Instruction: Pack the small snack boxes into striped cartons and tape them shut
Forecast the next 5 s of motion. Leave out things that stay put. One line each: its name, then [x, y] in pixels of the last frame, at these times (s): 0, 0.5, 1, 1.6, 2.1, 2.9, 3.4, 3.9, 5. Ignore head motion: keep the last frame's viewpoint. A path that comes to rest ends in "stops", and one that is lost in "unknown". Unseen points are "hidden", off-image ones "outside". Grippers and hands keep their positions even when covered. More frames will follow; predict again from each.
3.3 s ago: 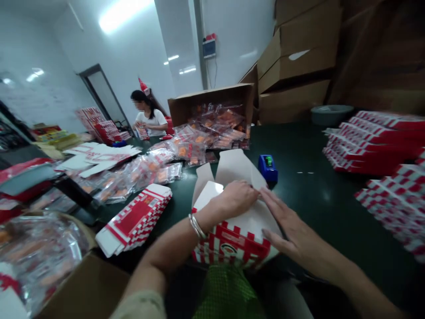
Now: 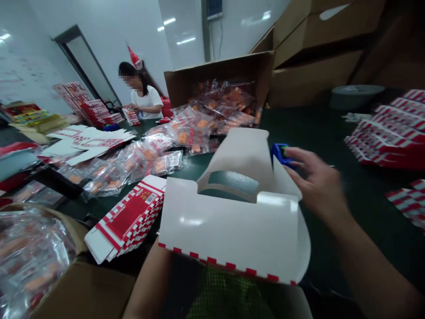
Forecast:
red-and-white striped carton: hidden hidden [248, 216] [261, 230] [260, 237] [255, 228] [280, 177] [278, 248] [265, 239]

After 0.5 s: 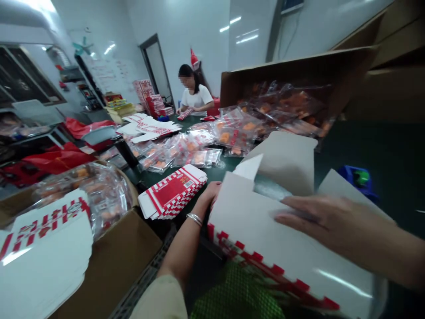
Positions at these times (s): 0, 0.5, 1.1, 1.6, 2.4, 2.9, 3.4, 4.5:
red-and-white striped carton: hidden [295, 229] [310, 247] [310, 253] [302, 243] [355, 199] [334, 272] [312, 260]

